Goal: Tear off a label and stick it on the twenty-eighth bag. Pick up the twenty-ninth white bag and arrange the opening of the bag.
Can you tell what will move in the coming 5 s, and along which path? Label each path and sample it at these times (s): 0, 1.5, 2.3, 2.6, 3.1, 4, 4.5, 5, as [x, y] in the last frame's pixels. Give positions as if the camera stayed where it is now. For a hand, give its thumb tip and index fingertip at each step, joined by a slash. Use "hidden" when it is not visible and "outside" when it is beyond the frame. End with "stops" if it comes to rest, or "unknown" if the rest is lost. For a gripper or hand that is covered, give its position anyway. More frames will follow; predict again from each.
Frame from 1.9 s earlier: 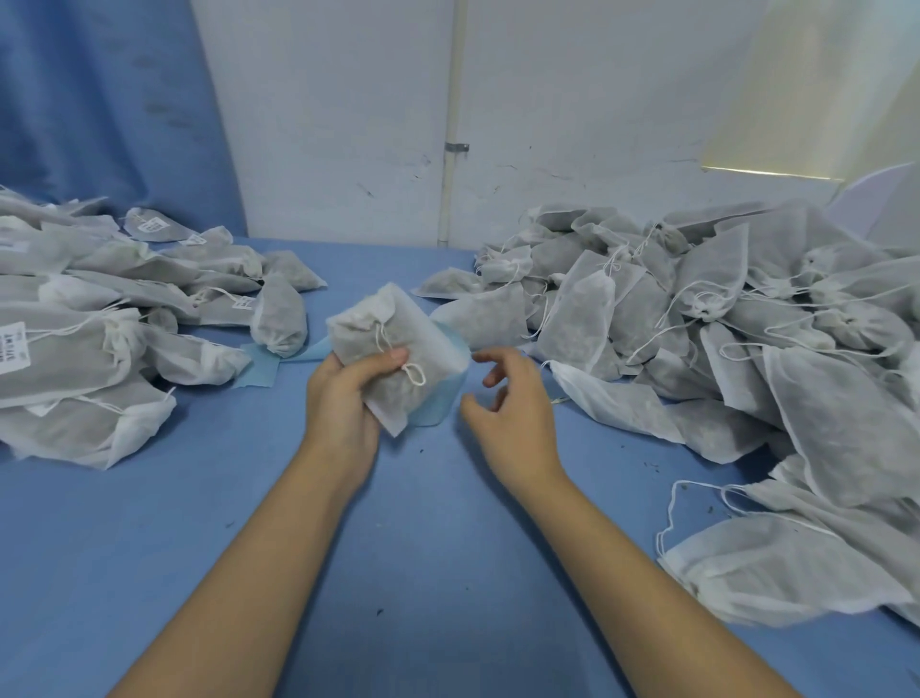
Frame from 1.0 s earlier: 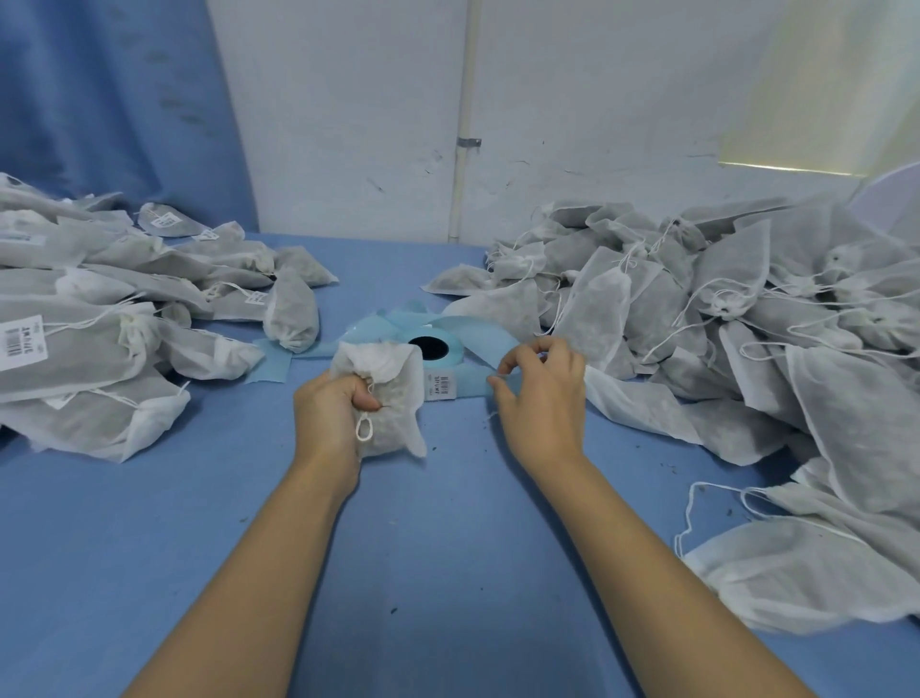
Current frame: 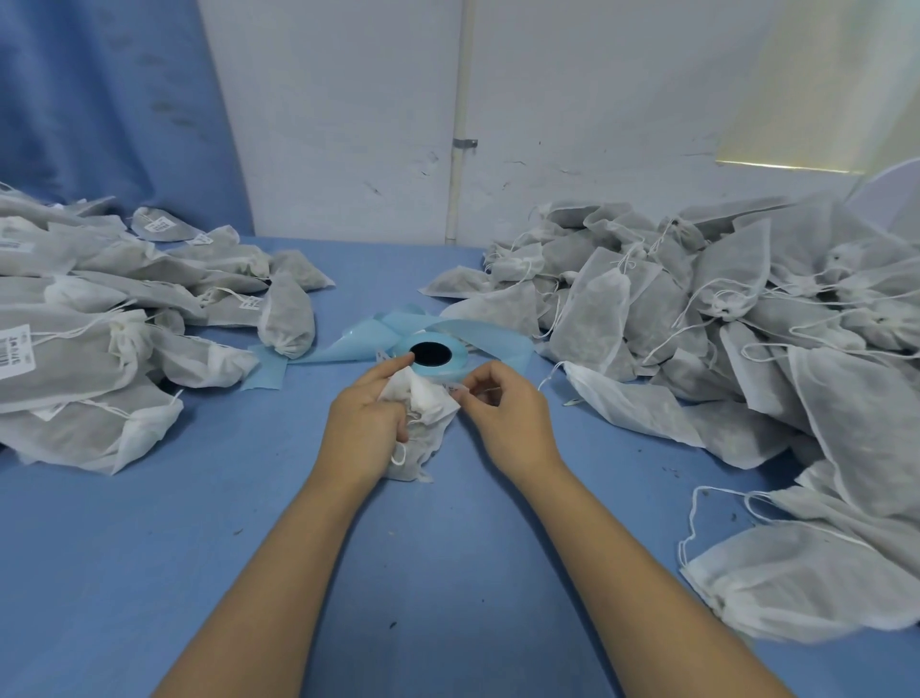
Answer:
white mesh drawstring bag: [418, 420] [445, 378] [457, 378] [481, 368] [504, 361] [180, 202] [152, 300] [152, 300]
white barcode label: [456, 389] [524, 379] [484, 404] [501, 398] [503, 388] [275, 325] [117, 280] [117, 280]
left hand: [393, 431]/[421, 356] [453, 384]/[443, 350] [464, 362]/[453, 347] [499, 369]/[485, 352] [499, 390]/[506, 390] [408, 320]/[357, 293] [485, 387]/[505, 339] [544, 393]/[546, 369]
right hand: [451, 388]/[463, 392] [536, 375]/[539, 379] [467, 388]/[490, 395] [490, 379]/[492, 370] [515, 363]/[495, 371] [534, 375]/[525, 372] [568, 390]/[586, 372] [585, 400]/[568, 376]

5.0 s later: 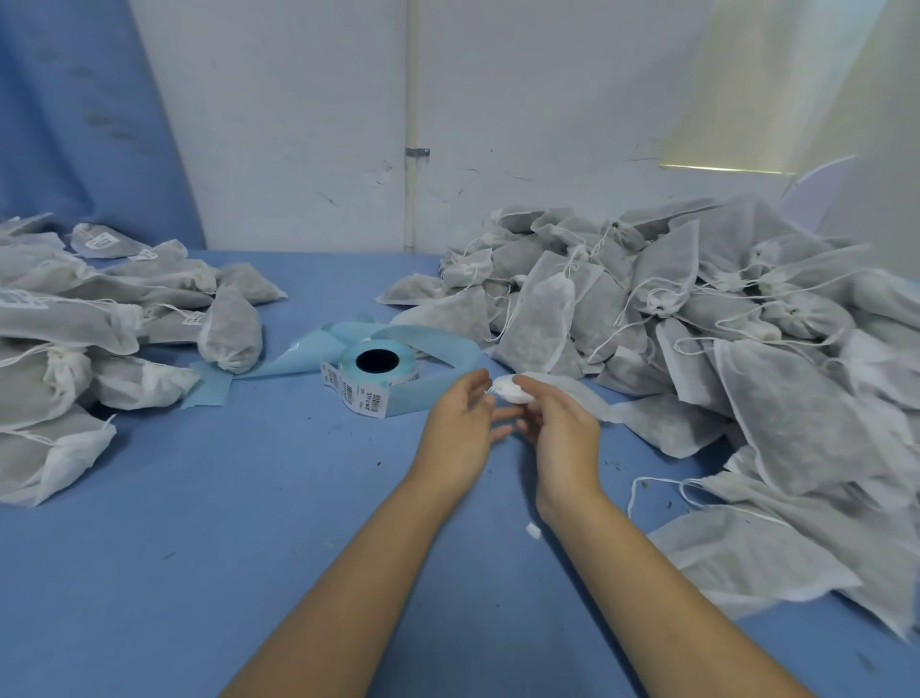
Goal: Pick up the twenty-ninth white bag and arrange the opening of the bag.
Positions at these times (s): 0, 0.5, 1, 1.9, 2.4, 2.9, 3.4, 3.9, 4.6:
white mesh drawstring bag: [561, 393] [539, 391] [540, 388] [533, 373] [525, 378] [515, 389] [516, 409] [512, 404] [514, 397]
left hand: [488, 396]/[492, 373] [485, 412]/[512, 395] [492, 421]/[519, 394] [480, 411]/[481, 416] [489, 398]/[496, 397] [497, 407]/[503, 416] [486, 408]/[493, 421] [478, 395]/[489, 406] [484, 398]/[496, 409]
right hand: [529, 401]/[511, 378] [526, 385]/[557, 402] [502, 405]/[494, 410] [524, 387]/[517, 402] [526, 420]/[507, 376] [514, 396]/[501, 380] [509, 392]/[505, 390] [486, 414]/[487, 418] [503, 395]/[500, 403]

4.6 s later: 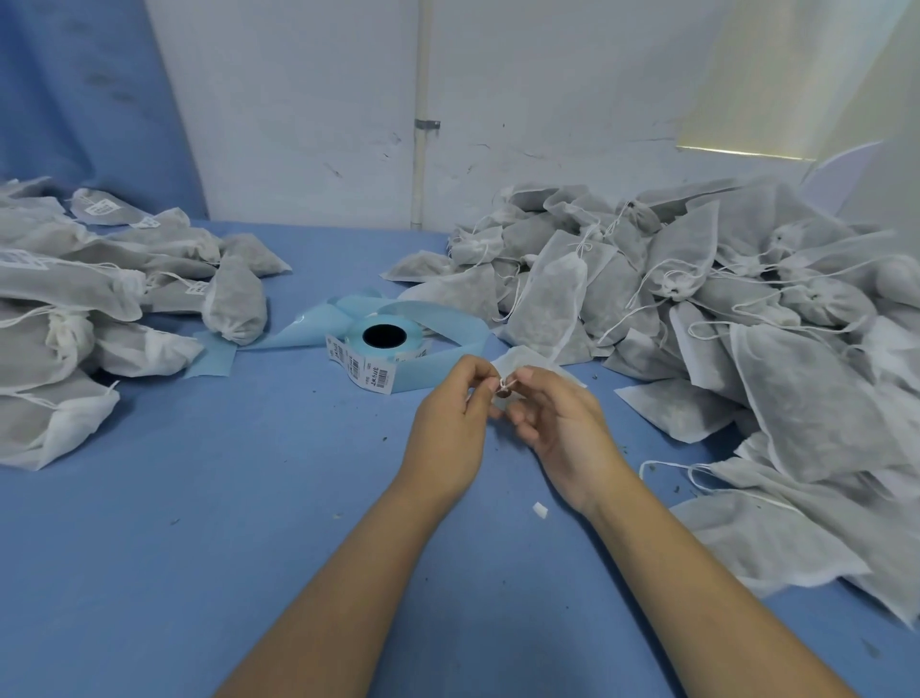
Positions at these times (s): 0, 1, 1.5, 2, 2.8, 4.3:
white mesh drawstring bag: [526, 374] [513, 375] [505, 379] [473, 363] [487, 360] [353, 396]
left hand: [493, 376]/[505, 387] [493, 388]/[498, 399] [494, 405]/[496, 361] [431, 347]/[437, 347] [493, 374]/[483, 348] [320, 397]/[308, 394]
right hand: [512, 373]/[510, 381] [530, 379]/[538, 393] [526, 371]/[529, 382] [521, 371]/[529, 371] [506, 376]/[507, 374] [378, 370]/[388, 369]

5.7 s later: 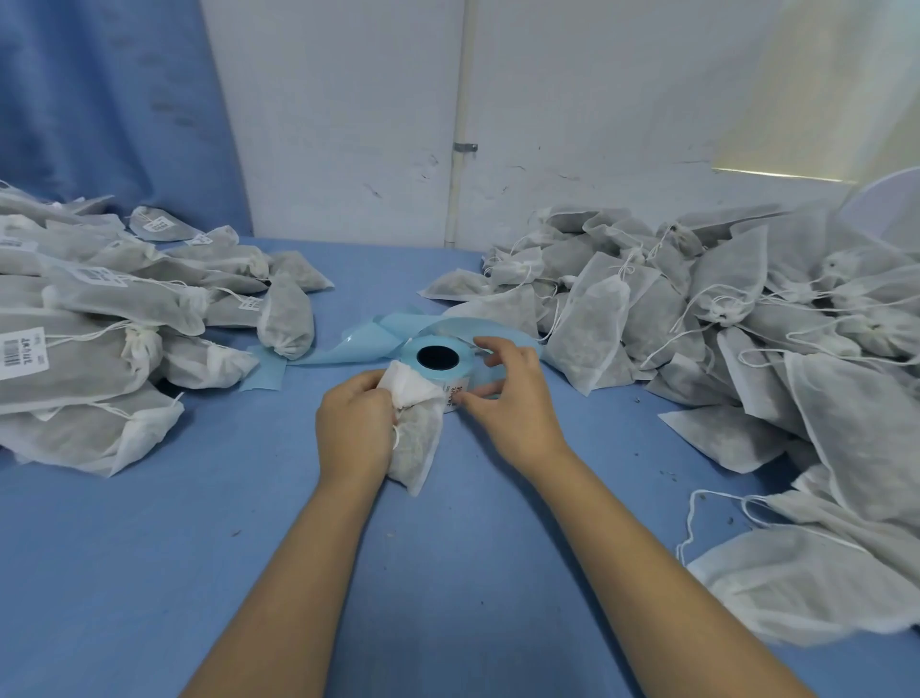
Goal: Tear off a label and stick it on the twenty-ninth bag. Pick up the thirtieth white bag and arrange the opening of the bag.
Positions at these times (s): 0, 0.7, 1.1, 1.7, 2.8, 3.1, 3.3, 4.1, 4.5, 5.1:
white mesh drawstring bag: [414, 425] [418, 428] [422, 429] [424, 430] [443, 369] [455, 372] [461, 375] [482, 356] [480, 353] hidden
white barcode label: [454, 393] [455, 390] [458, 395] [457, 390] [456, 401] [473, 405] [486, 401] [493, 386] [484, 383] hidden
left hand: [381, 416]/[410, 390] [386, 422]/[404, 421] [394, 420]/[404, 427] [395, 425]/[416, 420] [434, 379]/[419, 320] [451, 373]/[440, 328] [458, 371]/[448, 336] [481, 365]/[486, 395] [456, 361]/[461, 383] [434, 329]/[446, 301]
right hand: [456, 392]/[468, 340] [438, 387]/[471, 375] [444, 399]/[464, 405] [453, 409]/[471, 408] [461, 395]/[464, 402] [461, 388]/[478, 404] [465, 385]/[492, 396] [501, 358]/[474, 372] [526, 351]/[491, 370] [526, 376]/[526, 371]

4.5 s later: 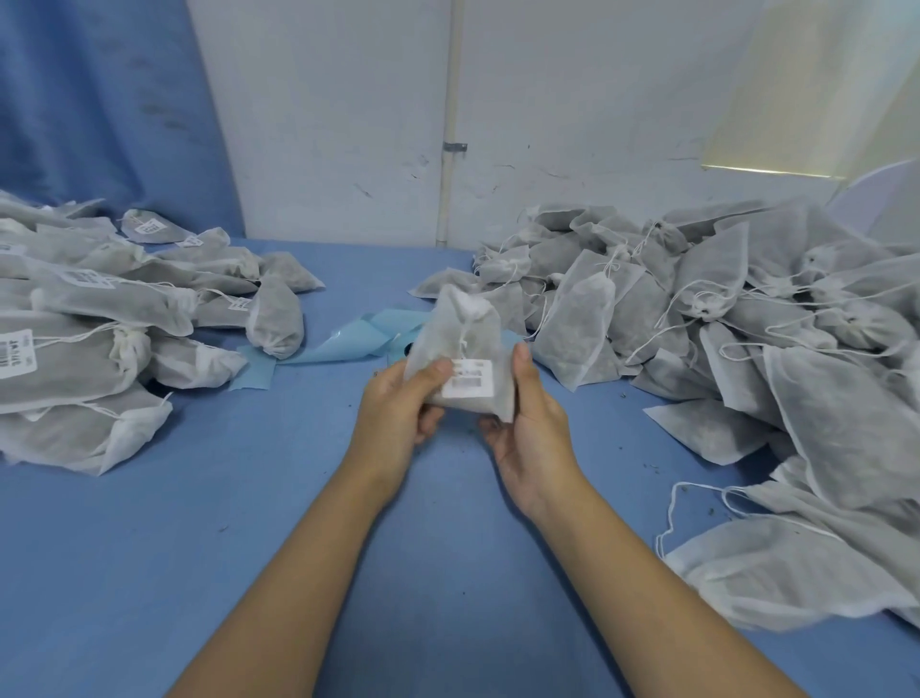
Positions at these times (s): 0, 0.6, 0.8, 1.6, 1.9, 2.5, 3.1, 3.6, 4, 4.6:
white mesh drawstring bag: [576, 330] [576, 330] [576, 330] [574, 365] [576, 385] [561, 369] [621, 376] [595, 358] [602, 360] [604, 363]
blue label roll: [401, 354] [401, 354] [401, 354] [432, 364] stops
left hand: [439, 357]/[444, 379] [417, 326]/[428, 298] [445, 332]/[463, 313] [523, 387]/[516, 350] [499, 405]/[517, 378] [537, 385]/[540, 373] [574, 403]/[586, 419] [559, 412]/[580, 400] [574, 415]/[590, 395] [567, 399]/[559, 406]
right hand: [508, 347]/[475, 366] [511, 372]/[511, 367] [558, 370]/[567, 338] [622, 370]/[599, 350] [628, 386]/[604, 368] [577, 400]/[566, 362] [604, 396]/[603, 400] [567, 400]/[560, 417] [586, 394]/[580, 390] [605, 394]/[604, 416]

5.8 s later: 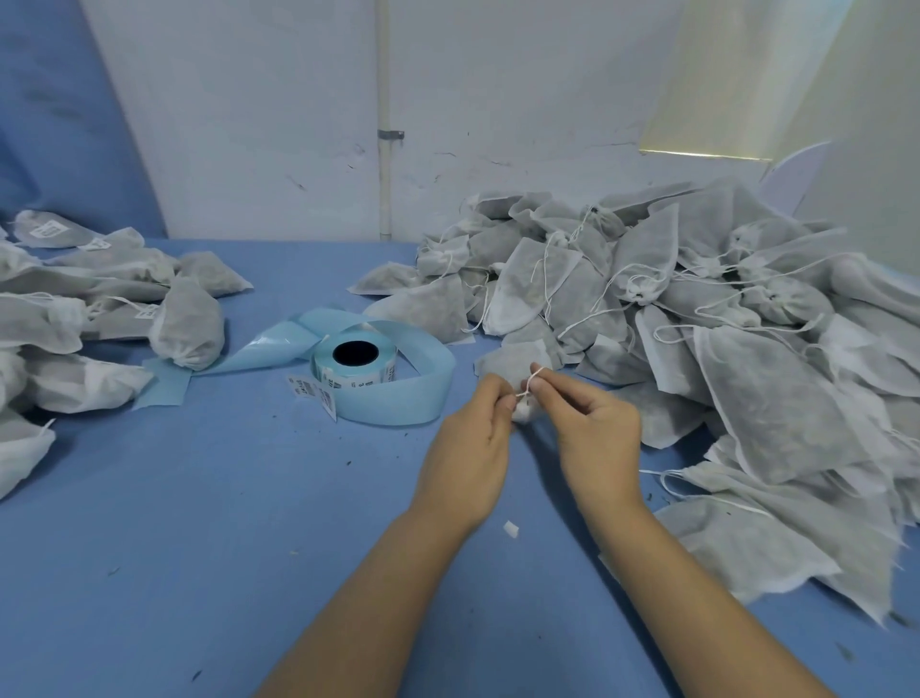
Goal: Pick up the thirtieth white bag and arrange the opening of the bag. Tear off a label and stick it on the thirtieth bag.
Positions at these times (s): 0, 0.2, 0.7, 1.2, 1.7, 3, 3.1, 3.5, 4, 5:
white mesh drawstring bag: [516, 373] [516, 375] [519, 373] [519, 370] [517, 371] [519, 387] [515, 375] [465, 351] [369, 344] [291, 406]
left hand: [509, 393]/[514, 414] [490, 381]/[502, 399] [487, 383]/[502, 391] [497, 388]/[510, 399] [493, 390]/[506, 397] [497, 419]/[509, 385] [499, 403]/[510, 375] [415, 354]/[427, 305] [382, 333]/[309, 285] [264, 406]/[256, 399]
right hand: [531, 382]/[529, 364] [515, 387]/[514, 375] [493, 405]/[500, 410] [524, 383]/[520, 392] [530, 392]/[527, 396] [547, 388]/[549, 391] [557, 388]/[557, 387] [495, 370]/[491, 369] [403, 359]/[402, 361] [356, 371]/[365, 340]

